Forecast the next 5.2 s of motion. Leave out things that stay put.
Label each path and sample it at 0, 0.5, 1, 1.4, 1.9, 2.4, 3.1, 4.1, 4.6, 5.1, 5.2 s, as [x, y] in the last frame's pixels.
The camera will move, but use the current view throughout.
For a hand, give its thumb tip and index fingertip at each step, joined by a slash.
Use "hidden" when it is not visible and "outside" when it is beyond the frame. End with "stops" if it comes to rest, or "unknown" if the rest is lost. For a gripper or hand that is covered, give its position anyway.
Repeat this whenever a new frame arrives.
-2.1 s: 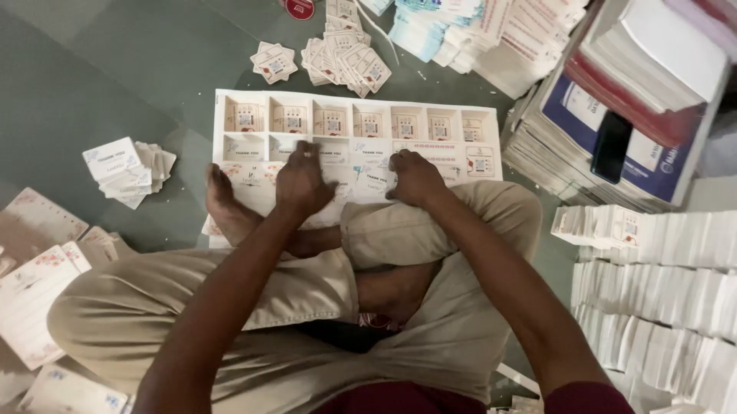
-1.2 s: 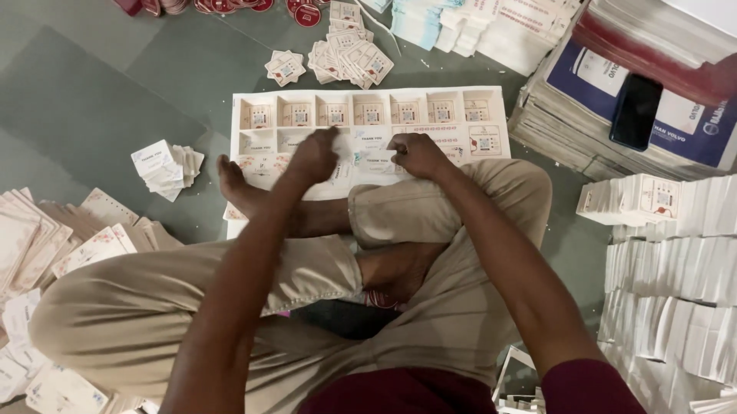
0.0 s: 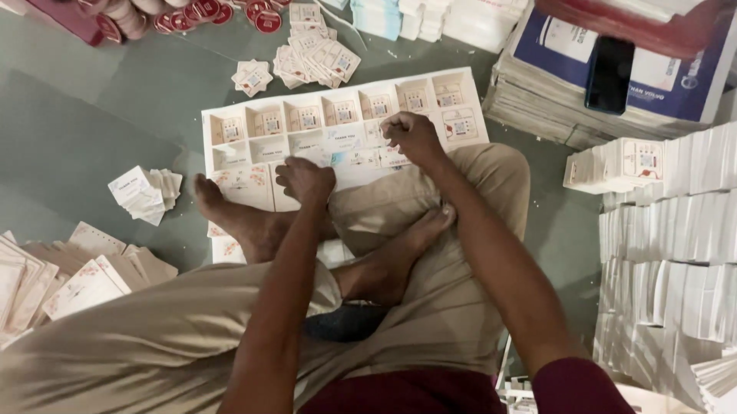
small bunch of white thank-you cards: [344, 138] [344, 138] [344, 138] [344, 138] [352, 156] [347, 139] [349, 138] [362, 139] [347, 142] stops
left hand: [325, 175]/[299, 168] [326, 183]/[297, 176] [329, 187]/[303, 170] [346, 178]/[339, 168] [344, 169]/[337, 156] [334, 143]/[316, 129] [325, 147]/[306, 127] [322, 179]/[327, 169] [335, 165]/[334, 159] [332, 157]/[330, 143] [338, 157]/[338, 139]
right hand: [387, 131]/[385, 128] [382, 130]/[380, 131] [383, 144]/[385, 143] [370, 183]/[360, 141] [351, 152]/[352, 148] [347, 134]/[338, 111] [326, 121]/[341, 126] [328, 114]/[341, 120] [322, 128]/[339, 131] [327, 127]/[343, 139] [316, 124]/[337, 136]

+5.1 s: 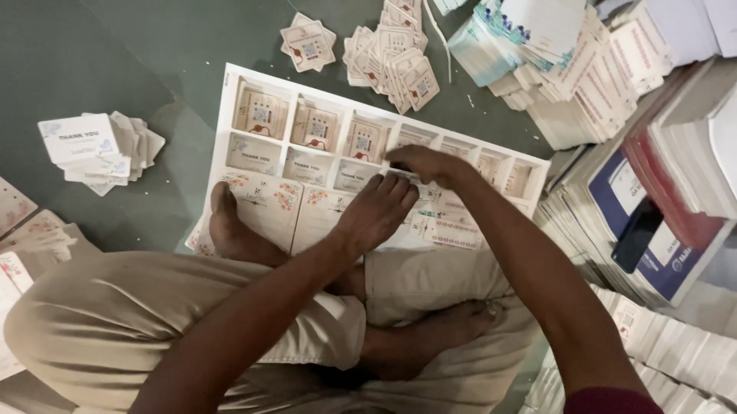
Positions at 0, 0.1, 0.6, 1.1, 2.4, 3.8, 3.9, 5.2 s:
small bunch of white thank-you cards: [402, 181] [399, 179] [401, 212] [398, 183] hidden [403, 182] [401, 181] [415, 149]
left hand: [399, 209]/[404, 193] [401, 208]/[410, 189] [408, 249]/[409, 239] [401, 215]/[402, 205] [424, 254]/[424, 243] [407, 215]/[412, 204] [400, 217]/[412, 189] [425, 172]/[410, 139]
right hand: [388, 154]/[389, 169] [384, 149]/[387, 164] [387, 152]/[395, 150] [387, 161]/[395, 166] [380, 155]/[395, 160] [394, 160]/[390, 161] [391, 158]/[387, 164] [442, 214]/[445, 191]

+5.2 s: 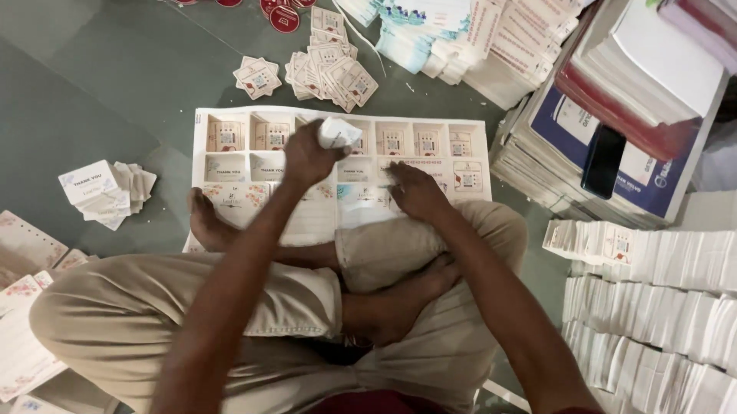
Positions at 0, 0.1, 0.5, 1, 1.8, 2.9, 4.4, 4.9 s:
stack of white thank-you cards: [105, 191] [105, 191] [105, 191] [105, 191] [76, 209] [98, 174] [89, 169] [94, 169]
small bunch of white thank-you cards: [340, 135] [331, 157] [281, 170] [210, 188] hidden hidden hidden hidden
left hand: [352, 150]/[334, 129] [332, 174]/[319, 144] [337, 224]/[333, 195] [210, 193]/[184, 175] [77, 194]/[94, 197] [124, 203]/[57, 143] [126, 194]/[65, 146] [108, 166]/[60, 146]
right hand: [392, 189]/[389, 169] [381, 194]/[388, 164] [336, 233]/[329, 197] [214, 193]/[218, 179] [90, 191]/[110, 196] [104, 151]/[113, 144] [122, 177]/[101, 132] [135, 201]/[102, 136]

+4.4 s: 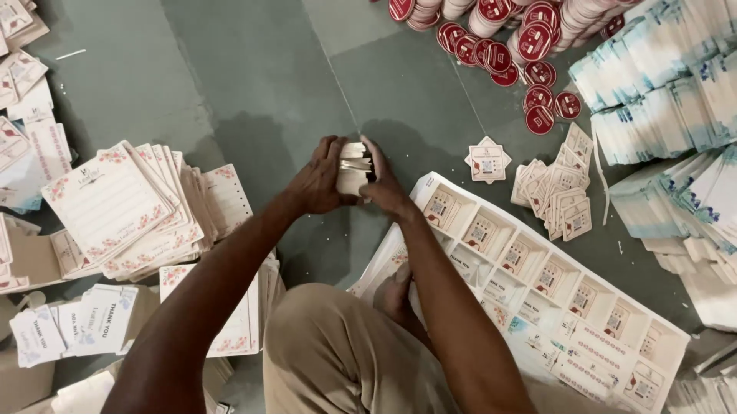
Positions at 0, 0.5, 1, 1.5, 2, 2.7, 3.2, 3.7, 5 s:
stack of white thank-you cards: [354, 169] [355, 170] [353, 171] [360, 174] [352, 171] [356, 167] [352, 170] [356, 175] [368, 179]
left hand: [361, 203]/[347, 138] [365, 172]/[340, 134] [336, 162]/[330, 152] [359, 162]/[359, 145] [336, 160]/[337, 142] [358, 196]/[338, 126] [358, 206]/[337, 141] [359, 203]/[346, 145] [354, 201]/[358, 144]
right hand: [364, 184]/[366, 133] [351, 204]/[367, 139] [353, 203]/[367, 141] [352, 206]/[370, 139] [351, 203]/[377, 129] [349, 195]/[378, 127] [365, 204]/[347, 156] [366, 166]/[370, 135] [377, 156]/[381, 141]

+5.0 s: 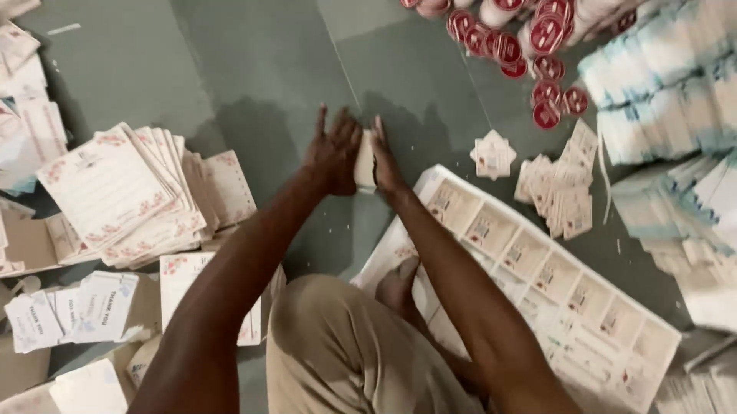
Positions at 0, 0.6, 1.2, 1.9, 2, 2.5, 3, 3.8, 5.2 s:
stack of white thank-you cards: [364, 160] [372, 164] [360, 162] [464, 177] [440, 192] [316, 336] outside [266, 111] [268, 134]
left hand: [349, 182]/[356, 123] [367, 186]/[359, 129] [353, 182]/[349, 113] [495, 189]/[454, 151] [488, 189]/[435, 167] [390, 335]/[315, 252] outside/[275, 337] [310, 351]/[308, 341] unknown
right hand: [375, 137]/[379, 122] [392, 157]/[425, 122] [523, 294]/[539, 274] [476, 208]/[491, 195] [460, 221]/[435, 165] [392, 312]/[371, 293] [348, 383]/[339, 333] [275, 100]/[285, 105] [626, 359]/[622, 350]

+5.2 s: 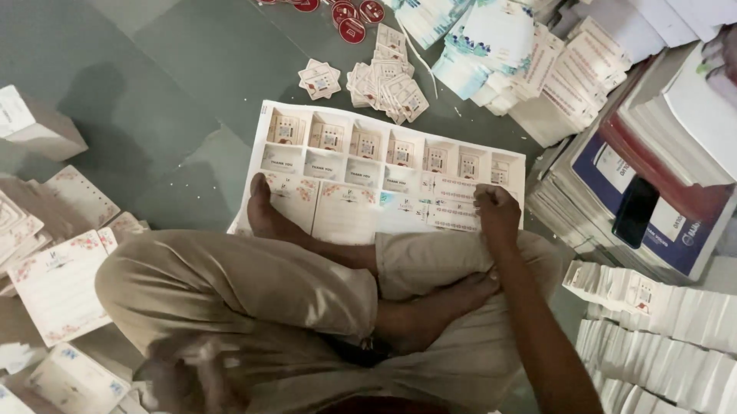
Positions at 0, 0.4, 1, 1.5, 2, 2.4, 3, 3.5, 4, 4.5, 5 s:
right hand: [479, 191]/[477, 187] [481, 204]/[480, 200] [487, 199]/[493, 186] [448, 192]/[444, 185] [449, 190]/[450, 191] [438, 184]/[446, 193] [430, 181]/[442, 200] [429, 181]/[439, 192] [425, 184]/[437, 199] [421, 178]/[430, 197] [416, 158]/[425, 190]

